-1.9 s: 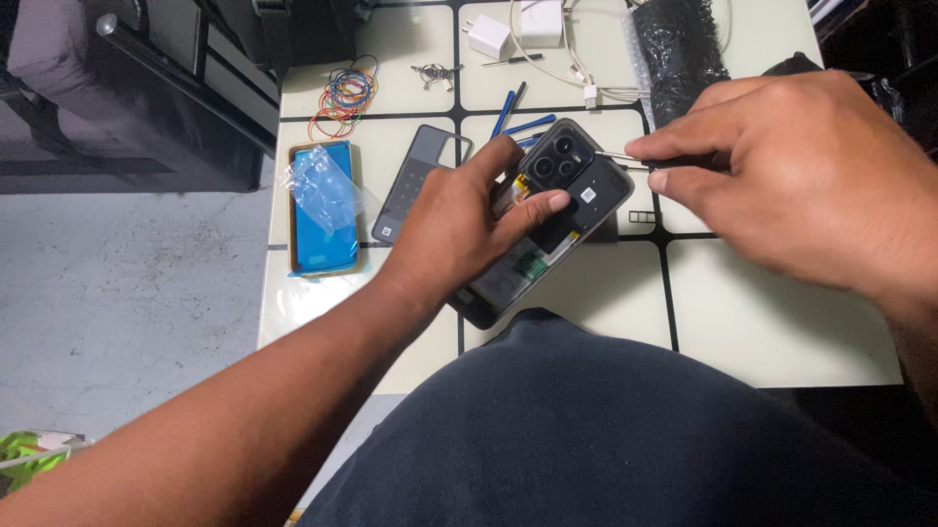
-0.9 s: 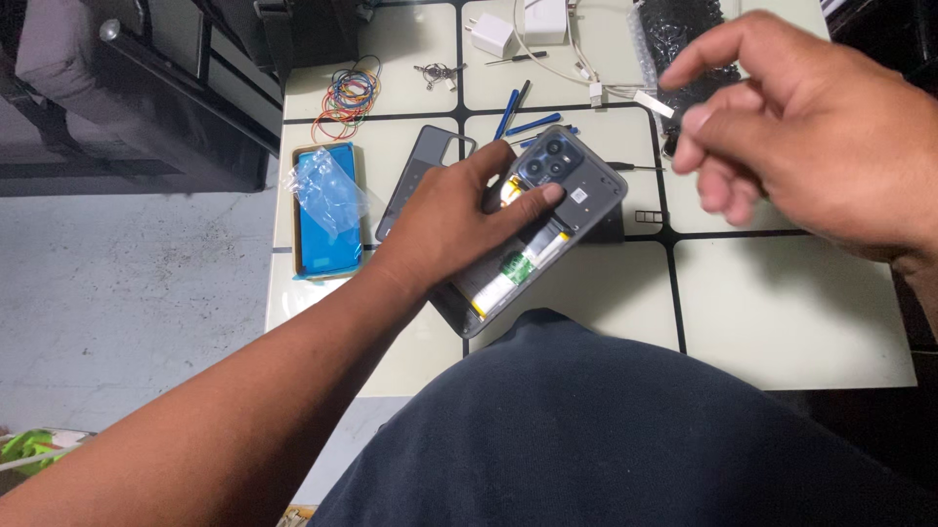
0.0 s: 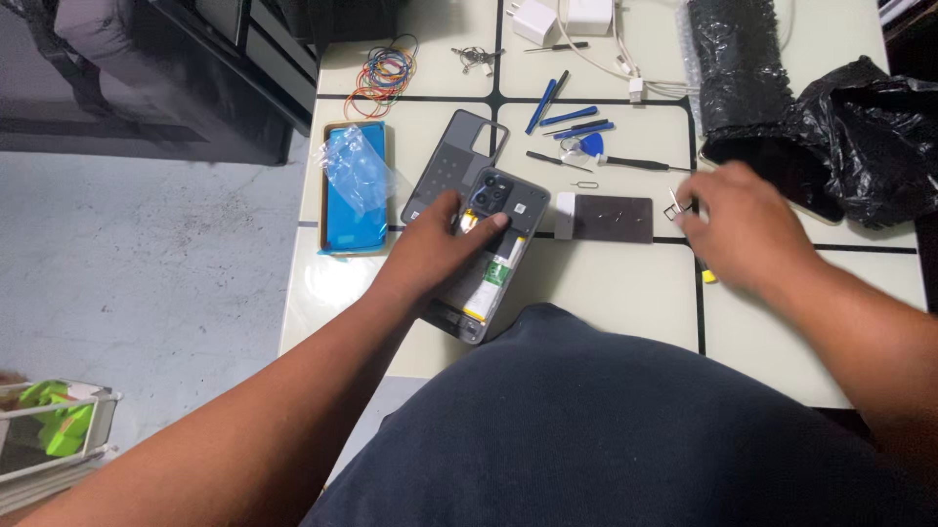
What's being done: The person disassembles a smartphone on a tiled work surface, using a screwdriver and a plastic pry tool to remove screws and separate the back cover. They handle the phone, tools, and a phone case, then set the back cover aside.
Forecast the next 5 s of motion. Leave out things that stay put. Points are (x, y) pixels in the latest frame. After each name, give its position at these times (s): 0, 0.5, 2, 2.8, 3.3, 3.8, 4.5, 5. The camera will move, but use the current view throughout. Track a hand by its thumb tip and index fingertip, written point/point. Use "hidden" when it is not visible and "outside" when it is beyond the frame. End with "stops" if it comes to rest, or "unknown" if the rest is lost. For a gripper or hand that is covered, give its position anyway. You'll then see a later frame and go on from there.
opened smartphone: (485, 255) (517, 242) (551, 230) stops
yellow-capped screwdriver: (690, 234) (704, 276) stops
black screwdriver with white cap: (640, 164) (661, 129) (703, 116) (693, 129) (683, 138) (688, 140) (716, 121) (713, 126)
square camera lens cover: (491, 192) (522, 172) (562, 156) (561, 153) (553, 156) stops
left hand: (504, 219)/(460, 201) (539, 207)/(495, 199) (579, 203)/(528, 184) (590, 178)/(531, 193) (580, 176)/(521, 198) stops
right hand: (682, 222)/(687, 201) (655, 143)/(665, 129) (662, 120)/(657, 118) (669, 120)/(644, 128) (660, 128)/(638, 133) (663, 130)/(644, 139) (657, 127)/(663, 117) (646, 135)/(655, 126)

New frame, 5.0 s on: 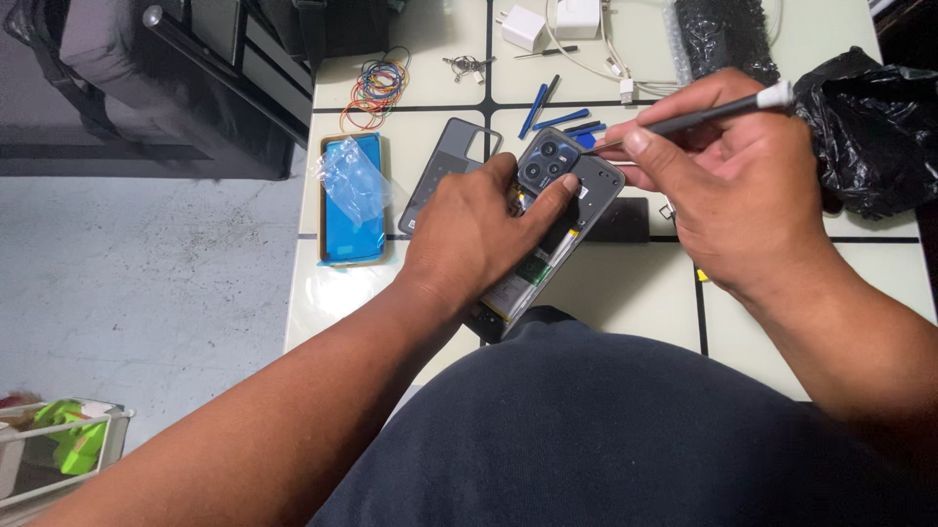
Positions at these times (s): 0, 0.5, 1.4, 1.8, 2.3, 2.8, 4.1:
opened smartphone: (545, 234) (545, 232) (533, 239) (533, 239) (532, 242) (519, 252) (511, 247)
black screwdriver with white cap: (698, 120) (686, 134) (665, 147) (665, 147) (683, 140) (700, 179) (692, 180)
square camera lens cover: (548, 161) (549, 158) (543, 165) (543, 166) (538, 165) (537, 187) (618, 163)
left hand: (572, 180)/(515, 205) (587, 176)/(520, 201) (572, 176)/(507, 218) (567, 174)/(509, 217) (563, 170)/(514, 224) (560, 202)/(506, 227) (533, 205)/(485, 192)
right hand: (633, 131)/(642, 121) (660, 125)/(647, 126) (646, 130)/(615, 144) (644, 131)/(614, 145) (658, 127)/(635, 141) (688, 209)/(721, 204) (633, 156)/(631, 150)

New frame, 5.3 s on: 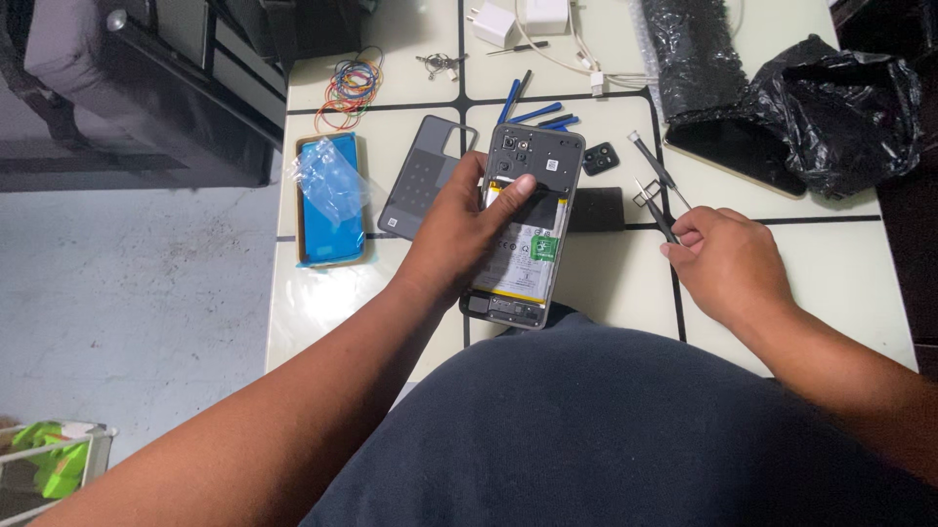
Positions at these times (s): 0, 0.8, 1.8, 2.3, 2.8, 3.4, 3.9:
opened smartphone: (522, 227) (515, 222) (534, 231) (534, 236) (538, 239) stops
yellow-capped screwdriver: (664, 225) (669, 226) (629, 84) (595, 111) (593, 117) (573, 135) (563, 128)
left hand: (529, 179)/(513, 184) (511, 171)/(506, 174) (542, 186)/(525, 171) (546, 194)/(529, 177) (548, 198)/(530, 181) (550, 207)/(532, 193) (551, 200)/(531, 182)
right hand: (665, 248)/(681, 234) (666, 251)/(689, 233) (625, 77)/(633, 49) (591, 109)/(603, 44) (587, 113)/(595, 51) (553, 138)/(566, 57) (543, 136)/(535, 62)

